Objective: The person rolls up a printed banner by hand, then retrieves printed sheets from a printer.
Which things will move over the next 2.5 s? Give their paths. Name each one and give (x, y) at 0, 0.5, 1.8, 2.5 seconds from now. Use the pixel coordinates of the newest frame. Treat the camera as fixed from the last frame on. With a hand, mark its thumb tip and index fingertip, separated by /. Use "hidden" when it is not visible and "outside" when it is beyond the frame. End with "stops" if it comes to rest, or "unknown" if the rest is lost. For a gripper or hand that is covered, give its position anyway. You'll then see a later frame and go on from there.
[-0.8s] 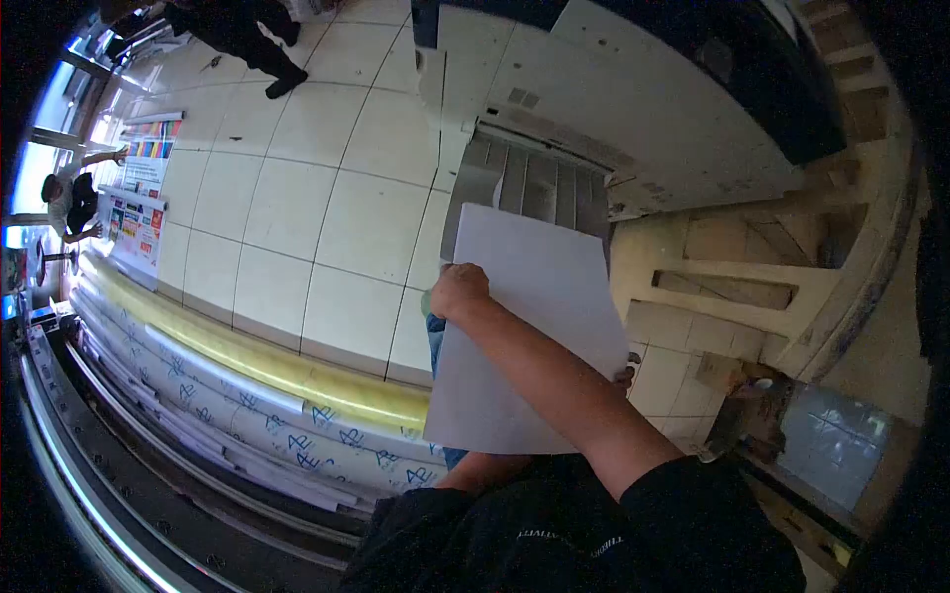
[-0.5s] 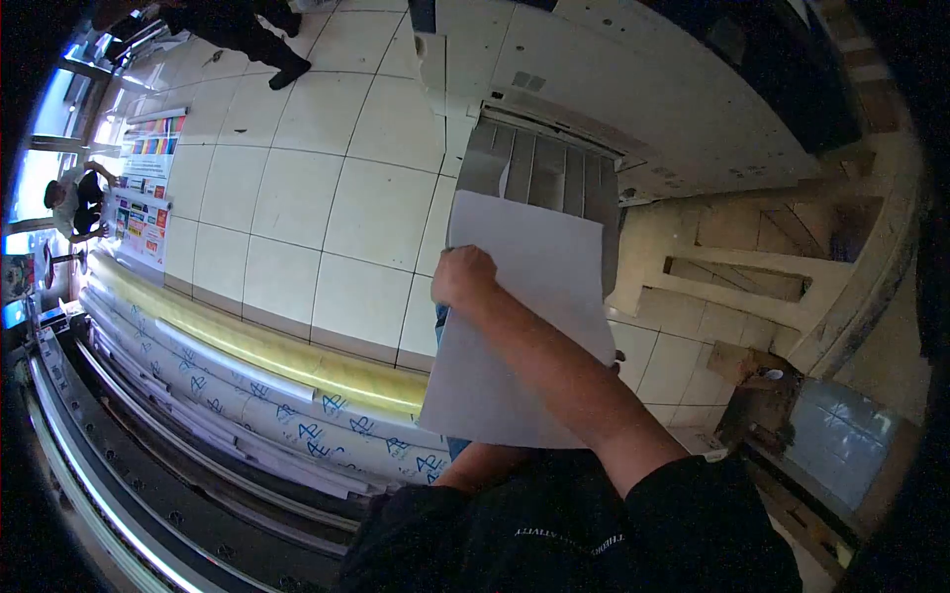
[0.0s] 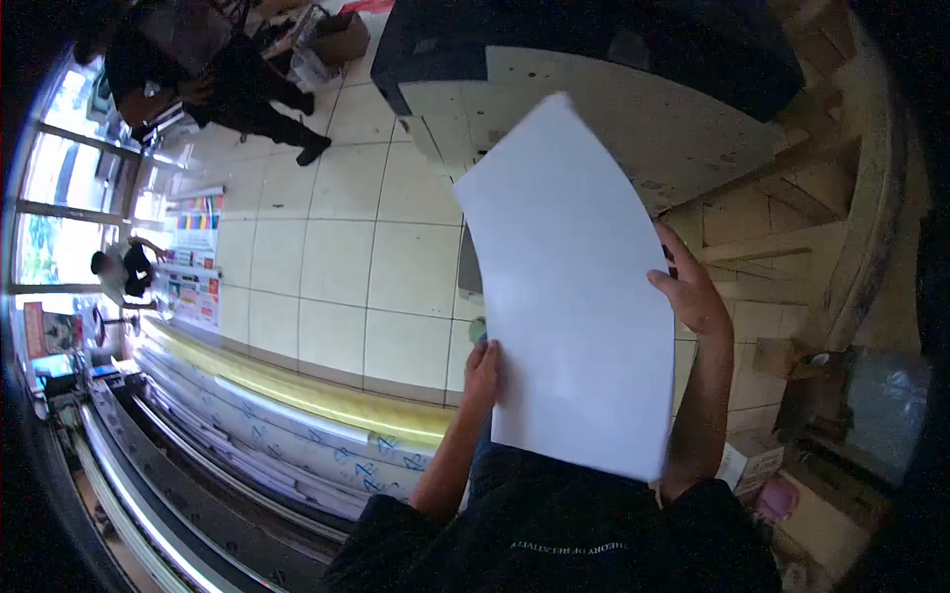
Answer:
stack of large white paper sheets: (576, 296) (545, 283) (545, 264) (538, 262)
left hand: (493, 343)/(504, 351) (478, 284)/(473, 285) (483, 346)/(474, 321) (476, 310)/(456, 306)
right hand: (650, 274)/(650, 221) (606, 281)/(613, 260) (592, 362)/(600, 338) (617, 308)/(624, 311)

